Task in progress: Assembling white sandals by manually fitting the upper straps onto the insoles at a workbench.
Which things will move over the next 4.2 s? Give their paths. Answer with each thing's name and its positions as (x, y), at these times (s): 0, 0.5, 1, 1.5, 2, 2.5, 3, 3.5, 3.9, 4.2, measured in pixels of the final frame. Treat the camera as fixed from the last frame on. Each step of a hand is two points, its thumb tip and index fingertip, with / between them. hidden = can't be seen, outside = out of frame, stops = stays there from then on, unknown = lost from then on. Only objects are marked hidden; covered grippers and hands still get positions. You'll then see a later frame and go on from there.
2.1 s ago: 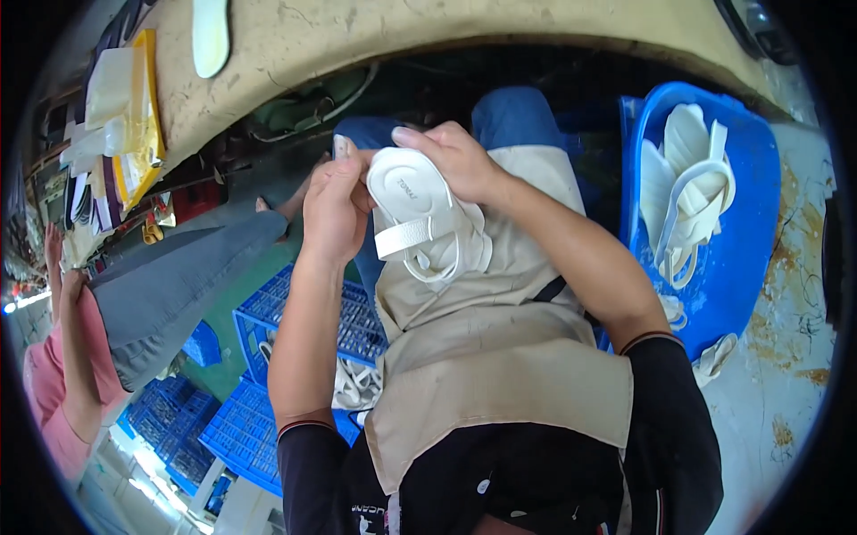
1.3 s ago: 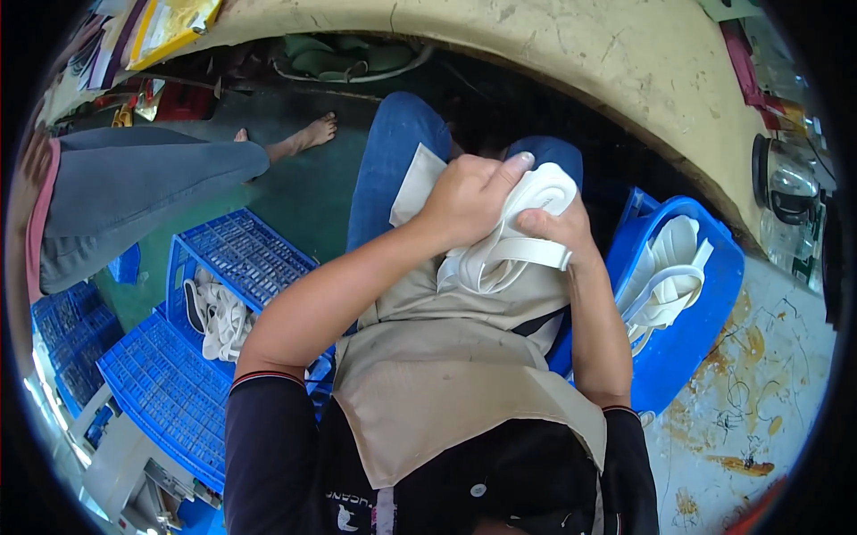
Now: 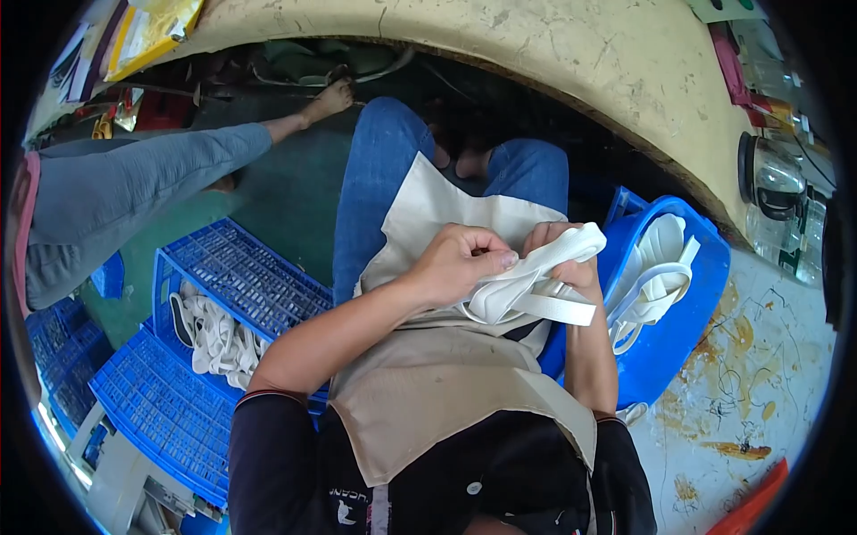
white cross-strap sandal with black sole: (533, 274) (467, 245) (462, 287) (452, 289) (429, 274) (454, 249) (423, 239) (422, 234) (412, 227) (408, 246)
left hand: (502, 269)/(510, 265) (427, 249)/(432, 248) (449, 186)/(448, 206) (457, 220)/(443, 236) (385, 214)/(364, 203) (412, 243)/(395, 171) (387, 175)/(400, 151) (396, 147)/(411, 167) (373, 139)/(391, 154) (361, 182)/(371, 183)
right hand: (547, 278)/(531, 252) (460, 244)/(465, 222) (454, 278)/(458, 252) (447, 289)/(451, 261) (467, 254)/(447, 221) (486, 204)/(480, 121) (443, 173)/(439, 151) (446, 161)/(445, 181) (424, 134)/(438, 165) (366, 143)/(412, 180)

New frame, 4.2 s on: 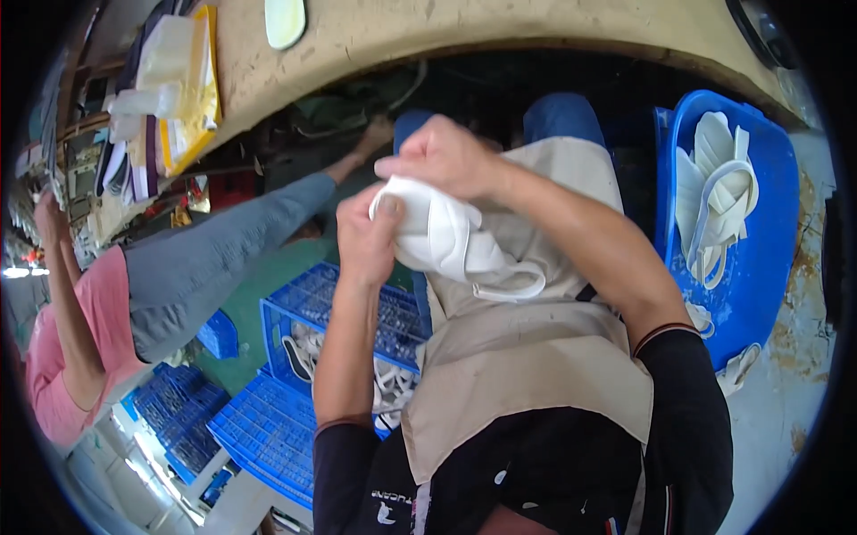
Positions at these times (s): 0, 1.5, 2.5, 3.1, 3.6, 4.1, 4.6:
white cross-strap sandal with black sole: (449, 238) (446, 296) (522, 256) (526, 259) (542, 247) (569, 243) (577, 242)
left hand: (394, 200)/(408, 197) (415, 265)/(425, 238) (487, 187)/(491, 201) (521, 169)/(524, 204) (508, 175)/(515, 179) (536, 167)/(552, 167) (538, 176)/(555, 175)
right hand: (386, 171)/(435, 185) (430, 241)/(397, 211) (513, 222)/(522, 214) (529, 229)/(517, 223) (539, 205)/(528, 198) (574, 190)/(562, 170) (593, 185)/(574, 178)

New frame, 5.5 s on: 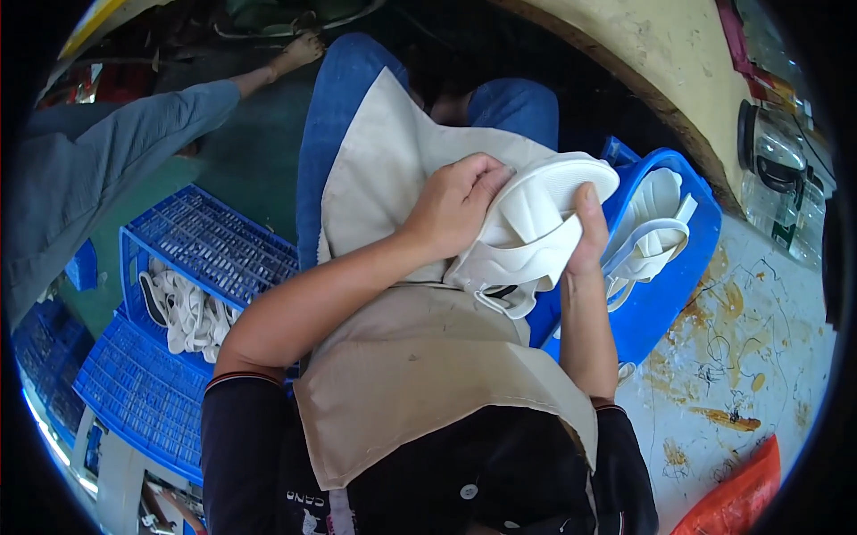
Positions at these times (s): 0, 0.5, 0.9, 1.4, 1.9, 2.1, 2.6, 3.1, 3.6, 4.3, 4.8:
white cross-strap sandal with black sole: (533, 230) (540, 246) (523, 246) (533, 249) (513, 216) (514, 208) (501, 208) (492, 204) (346, 129) (357, 162) (385, 211)
left hand: (503, 173)/(508, 176) (489, 220)/(490, 226) (483, 214)/(488, 212) (500, 214)/(499, 213) (479, 183)/(481, 189) (487, 118)/(495, 140) (504, 96)/(503, 121) (514, 82)/(484, 101) (281, 77)/(319, 59) (319, 129)/(337, 115) (345, 201)/(364, 184)
right hand: (578, 187)/(548, 167) (598, 206)/(566, 187) (595, 208)/(557, 189) (601, 215)/(554, 193) (557, 175)/(525, 156) (540, 164)/(503, 146) (514, 160)/(480, 167) (498, 154)/(471, 163) (488, 93)/(455, 60) (400, 198)/(391, 164) (395, 207)/(334, 134)

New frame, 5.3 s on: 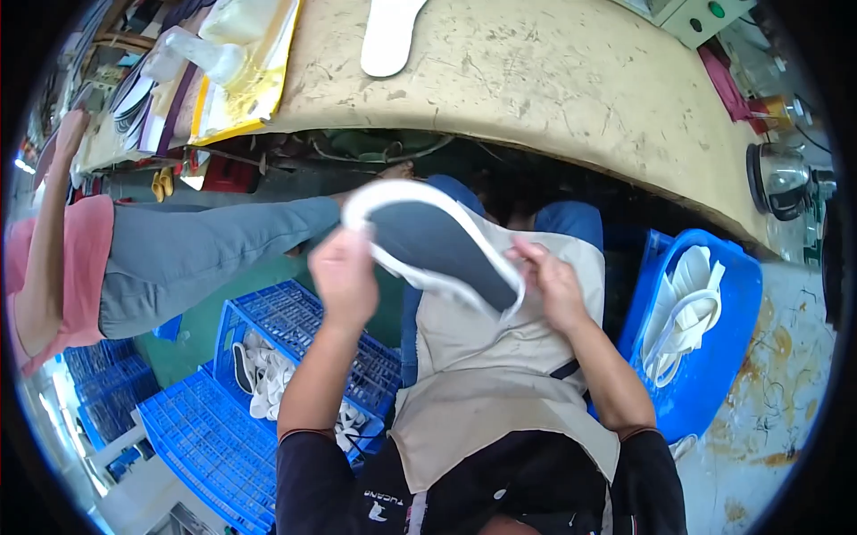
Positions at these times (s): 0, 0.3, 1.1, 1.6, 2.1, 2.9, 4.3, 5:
white cross-strap sandal with black sole: (435, 247) (480, 221) (445, 276) (482, 297) hidden hidden hidden hidden
left hand: (363, 234)/(376, 238) (411, 307)/(415, 292) (419, 270)/(429, 266) (458, 278)/(460, 274) (202, 297)/(177, 250) unknown
right hand: (535, 255)/(512, 236) (556, 186)/(528, 189) (464, 272)/(461, 271) (490, 266)/(488, 246) (686, 76)/(678, 38) unknown

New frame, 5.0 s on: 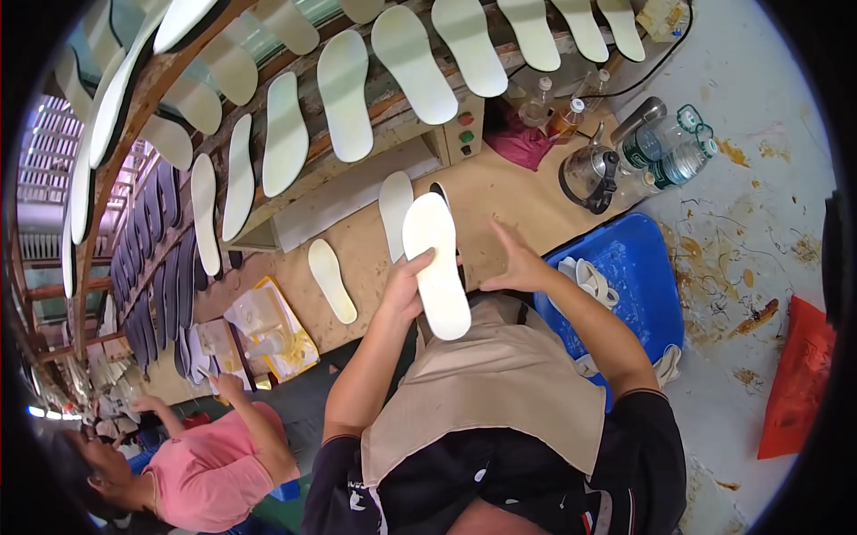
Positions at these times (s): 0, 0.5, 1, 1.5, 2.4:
white and black sole: (437, 265) (409, 254) (494, 247) (508, 289) (508, 289)
white and black sole: (586, 192) (539, 191) (564, 226) (598, 278) (598, 278)
left hand: (431, 256)/(440, 245) (404, 246)/(409, 244) (486, 248)/(468, 241) (125, 239)/(147, 152) (397, 362)/(384, 296)
right hand: (486, 284)/(490, 221) (548, 226)/(563, 192) (557, 246)/(572, 229) unknown

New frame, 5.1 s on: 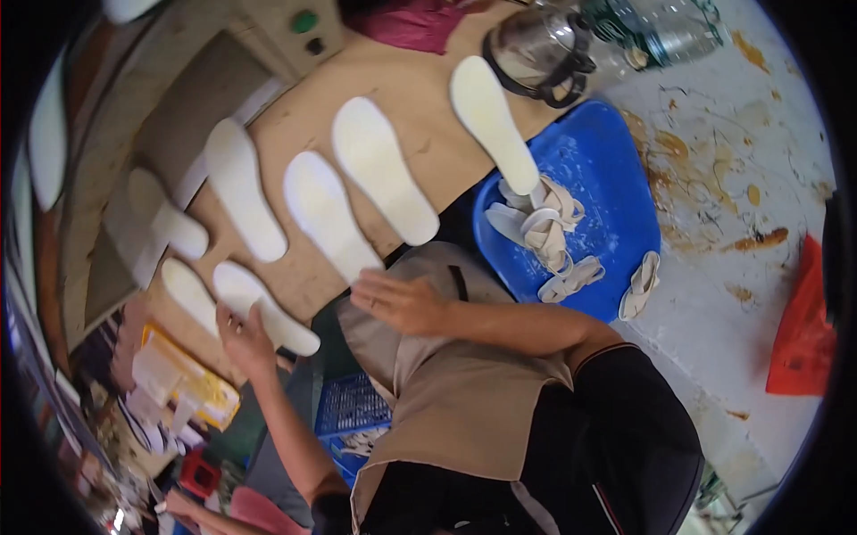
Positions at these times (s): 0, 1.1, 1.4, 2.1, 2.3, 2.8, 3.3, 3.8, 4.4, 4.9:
white and black sole: (493, 123) (493, 123) (493, 123) (493, 123) (493, 123) (483, 126) (470, 322) (433, 350) (419, 350) (421, 364)
white and black sole: (331, 218) (335, 243) stops
white cross-strap sandal: (640, 285) (638, 281) (685, 307) (669, 307) (617, 264) hidden hidden hidden hidden hidden
white cross-strap sandal: hidden hidden (657, 304) (512, 334) (479, 333) (456, 348) (394, 416) (392, 360) (391, 371) (398, 362)
left hand: (252, 312)/(226, 305) (437, 364)/(437, 353) (495, 353)/(500, 337) (504, 347)/(507, 316) (462, 359)/(457, 331) (439, 380)/(426, 365) (373, 426)/(356, 422) (360, 369)/(364, 352) (370, 372)/(382, 357) (380, 376)/(391, 360)
right hand: (375, 307)/(360, 298) (637, 282)/(653, 273) (685, 308)/(694, 295) (666, 303)/(674, 273) (627, 255)/(639, 239) (482, 169)/(492, 144) (495, 334)/(470, 317) (450, 356)/(435, 347) (429, 355)/(425, 344) (433, 366)/(432, 354)

